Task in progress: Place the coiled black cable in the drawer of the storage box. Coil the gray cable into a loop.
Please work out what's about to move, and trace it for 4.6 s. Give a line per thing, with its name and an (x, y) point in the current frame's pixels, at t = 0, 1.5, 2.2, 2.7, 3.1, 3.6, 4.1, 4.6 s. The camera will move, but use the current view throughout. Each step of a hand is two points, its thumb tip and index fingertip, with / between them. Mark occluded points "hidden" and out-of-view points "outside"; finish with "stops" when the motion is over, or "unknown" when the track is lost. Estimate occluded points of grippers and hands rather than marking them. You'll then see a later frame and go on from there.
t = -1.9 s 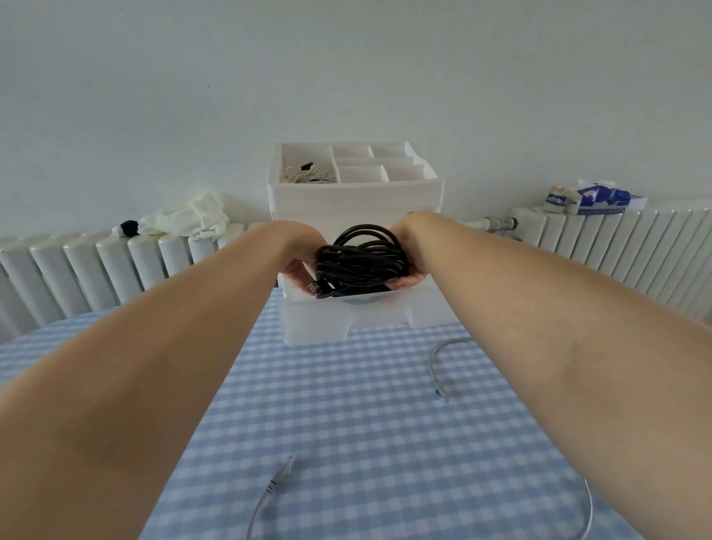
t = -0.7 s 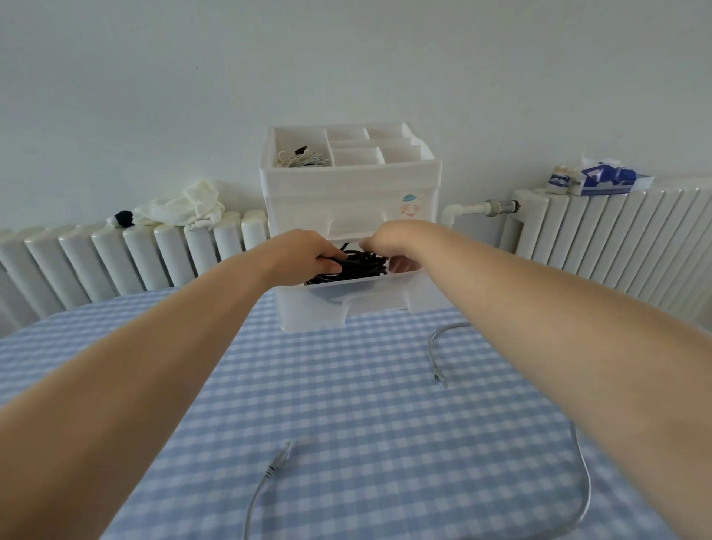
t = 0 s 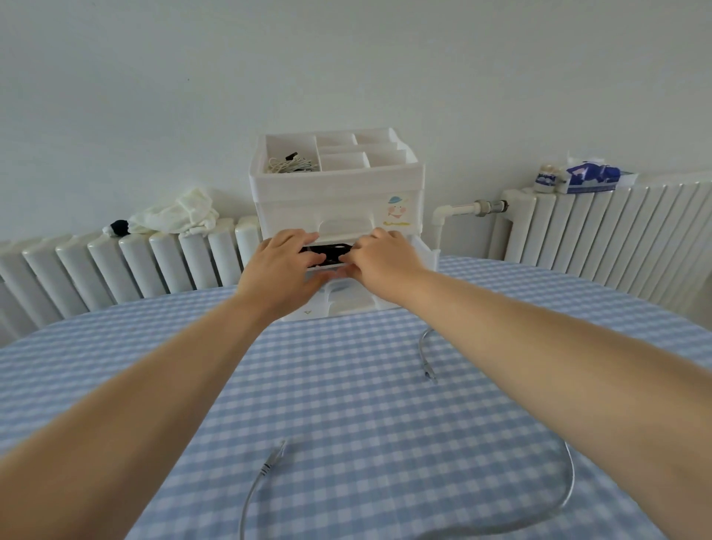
gray network cable: (425, 340) (425, 340) (514, 339) (503, 344) (500, 341) (462, 318) (525, 427) (571, 382)
plain translucent white drawer: (345, 285) (356, 266) stops
left hand: (326, 269)/(320, 257) (350, 231)/(352, 184) (412, 365)/(418, 362) (387, 334)/(406, 349) (412, 313)/(439, 330) (386, 279)/(409, 290) (410, 287)/(411, 301) (430, 304)/(439, 338)
right hand: (335, 266)/(343, 262) (387, 220)/(365, 184) (422, 356)/(414, 354) (409, 348)/(402, 338) (456, 311)/(451, 301) (440, 339)/(431, 300) (415, 370)/(412, 321) (438, 333)/(440, 341)

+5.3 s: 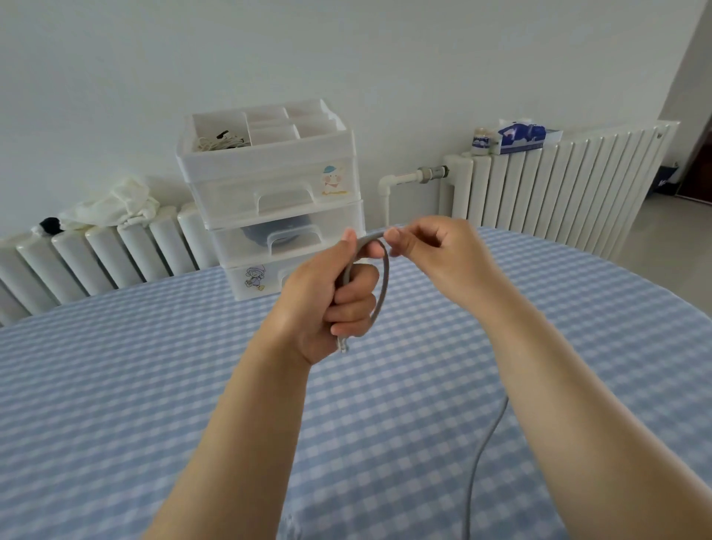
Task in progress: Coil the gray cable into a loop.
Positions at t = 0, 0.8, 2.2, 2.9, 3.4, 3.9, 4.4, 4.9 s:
gray network cable: (376, 273) (376, 309) (345, 269) (345, 265) (293, 260) (366, 294) (378, 301) (320, 259)
left hand: (355, 230)/(383, 259) (345, 232)/(369, 258) (331, 254)/(343, 245) (309, 224)/(350, 251) (267, 208)/(295, 232) (350, 241)/(361, 276) (362, 256)/(372, 296) (281, 211)/(306, 238)
right hand: (385, 225)/(386, 253) (372, 236)/(365, 272) (366, 259)/(346, 265) (370, 250)/(355, 258) (339, 351)/(325, 299) (348, 299)/(365, 301) (378, 246)/(380, 253) (349, 320)/(354, 309)

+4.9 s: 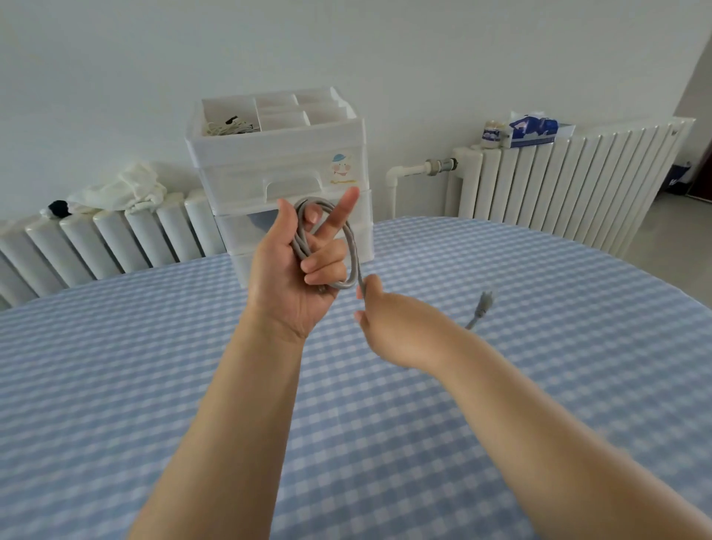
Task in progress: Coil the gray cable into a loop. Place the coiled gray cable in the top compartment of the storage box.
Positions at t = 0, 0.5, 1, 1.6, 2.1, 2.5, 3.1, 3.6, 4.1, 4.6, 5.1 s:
gray network cable: (330, 245) (322, 234) (365, 295) (378, 287) (365, 276) (381, 271) (367, 265) (321, 262) (285, 269) (267, 261) (248, 244)
left hand: (292, 196)/(317, 224) (339, 210)/(348, 215) (348, 217)/(386, 290) (371, 243)/(356, 265) (366, 240)/(353, 251) (385, 226)/(371, 246) (360, 231)/(361, 241) (303, 232)/(311, 239) (261, 243)/(269, 238) (230, 245)/(248, 235) (204, 236)/(221, 221)
right hand: (357, 308)/(361, 298) (343, 317)/(346, 320) (348, 278)/(366, 264) (389, 225)/(385, 253) (396, 263)/(381, 261) (374, 241)/(387, 202) (396, 209)/(386, 212) (335, 224)/(335, 230) (301, 199)/(302, 190) (292, 203)/(287, 145) (294, 180)/(256, 145)

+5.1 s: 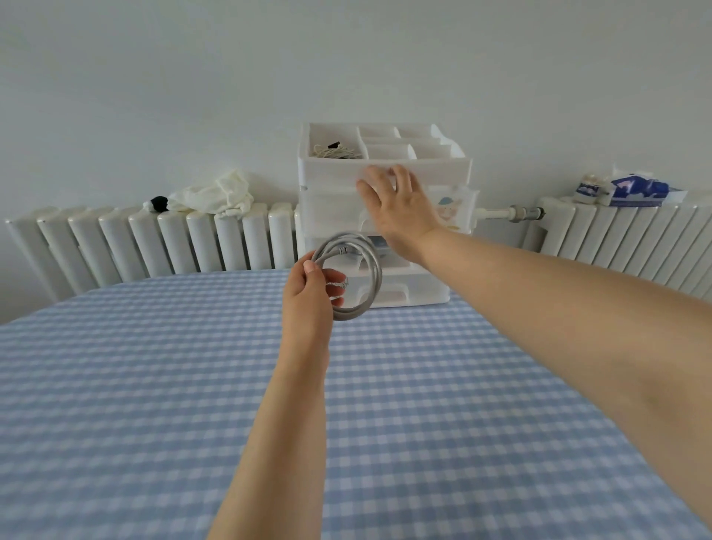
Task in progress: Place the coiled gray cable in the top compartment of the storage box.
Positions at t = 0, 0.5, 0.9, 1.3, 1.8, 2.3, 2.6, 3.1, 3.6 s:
gray network cable: (347, 276) (333, 257) (348, 180) (373, 191) (363, 211) (372, 212) hidden hidden hidden
white drawer with umbrella cartoon sticker: (384, 216) (392, 226) (395, 237) (400, 246) (400, 246) (400, 246) (401, 240) (390, 219) (392, 213)
left hand: (308, 262)/(325, 249) (291, 246)/(313, 243) (311, 145)/(323, 154) (350, 179)/(369, 185) (377, 169)/(373, 210) (375, 222)/(373, 197) (373, 206)/(361, 210) (368, 192)/(352, 200) (371, 187)/(352, 160)
right hand: (394, 214)/(364, 175) (388, 232)/(400, 207) (373, 244)/(391, 224) (391, 212)/(388, 189) (381, 201)/(401, 225) (387, 200)/(390, 218) (382, 189)/(399, 210) (404, 215)/(402, 188) (421, 217)/(416, 185)

